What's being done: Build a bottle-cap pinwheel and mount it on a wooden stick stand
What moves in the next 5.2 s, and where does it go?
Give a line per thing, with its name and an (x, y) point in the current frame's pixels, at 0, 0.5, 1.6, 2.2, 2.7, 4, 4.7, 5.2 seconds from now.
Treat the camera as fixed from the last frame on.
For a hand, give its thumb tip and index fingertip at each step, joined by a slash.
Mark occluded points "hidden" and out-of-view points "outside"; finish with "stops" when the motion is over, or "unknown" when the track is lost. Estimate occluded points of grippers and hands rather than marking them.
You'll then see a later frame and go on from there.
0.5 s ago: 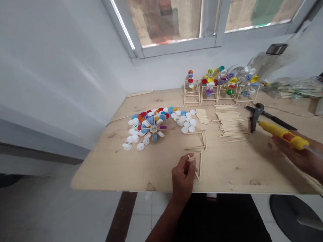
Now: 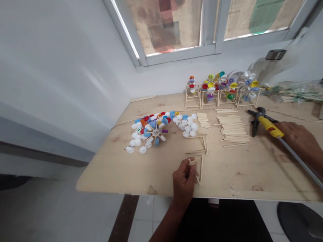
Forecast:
triangular wooden stick frame: (198, 169) (197, 168) (175, 158) (186, 149) (191, 147) stops
wooden stick frame with two crossbars: (201, 144) (201, 144) (202, 143) (210, 146) stops
left hand: (195, 166)/(194, 160) (194, 165)/(195, 161) (170, 156)/(170, 151) (184, 147)/(184, 142) (189, 145)/(189, 141) (190, 145)/(190, 140) (190, 145)/(190, 140) (191, 151)/(189, 140)
right hand: (275, 134)/(272, 130) (276, 131)/(277, 130) (208, 147)/(211, 152) (217, 153)/(218, 158) stops

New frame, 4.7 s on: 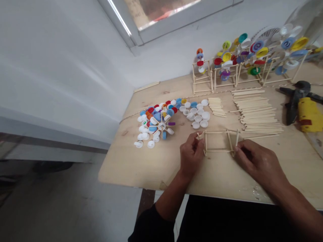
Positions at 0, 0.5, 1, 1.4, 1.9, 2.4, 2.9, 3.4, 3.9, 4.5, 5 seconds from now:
left hand: (202, 140)/(202, 133) (204, 146)/(202, 134) (204, 149)/(201, 138) (205, 149)/(205, 150) stops

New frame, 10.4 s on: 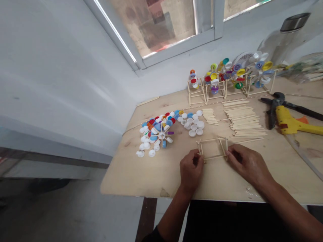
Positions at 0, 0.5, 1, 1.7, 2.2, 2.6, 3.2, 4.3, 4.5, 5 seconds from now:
left hand: (201, 157)/(201, 154) (201, 157)/(202, 154) (201, 157)/(202, 154) (202, 157)/(202, 155) (202, 157)/(202, 154) (202, 157)/(202, 154) (202, 157)/(203, 154) (196, 155)/(197, 149) (194, 149)/(196, 143) (194, 145)/(200, 140)
right hand: (227, 153)/(230, 156) (227, 153)/(229, 156) (227, 153)/(229, 156) (227, 153)/(229, 155) (227, 154)/(229, 156) (231, 151)/(232, 152) (210, 166)/(202, 157) (206, 165)/(198, 156) stops

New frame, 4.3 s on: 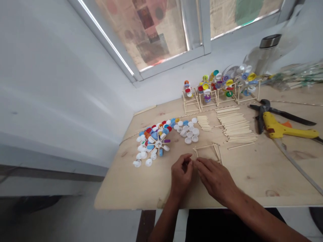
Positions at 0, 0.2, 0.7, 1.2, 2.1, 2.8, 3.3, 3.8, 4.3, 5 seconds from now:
left hand: (191, 163)/(192, 156) (189, 156)/(192, 150) (190, 152)/(195, 146) (191, 151)/(196, 148) (191, 152)/(195, 146) (196, 160)/(198, 159) stops
right hand: (201, 172)/(194, 163) (202, 172)/(193, 163) (202, 172)/(194, 164) (201, 172)/(193, 163) (202, 172)/(194, 163) (203, 173)/(196, 165) (202, 173)/(195, 168) (204, 173)/(199, 172) (204, 175)/(198, 174) (253, 150)/(248, 147)

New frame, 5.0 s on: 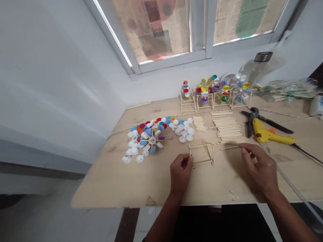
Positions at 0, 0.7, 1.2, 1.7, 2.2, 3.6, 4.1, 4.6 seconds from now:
right hand: (244, 151)/(239, 148) (231, 140)/(229, 141) (219, 155)/(216, 153) (220, 160)/(215, 161) (216, 164)/(215, 161) stops

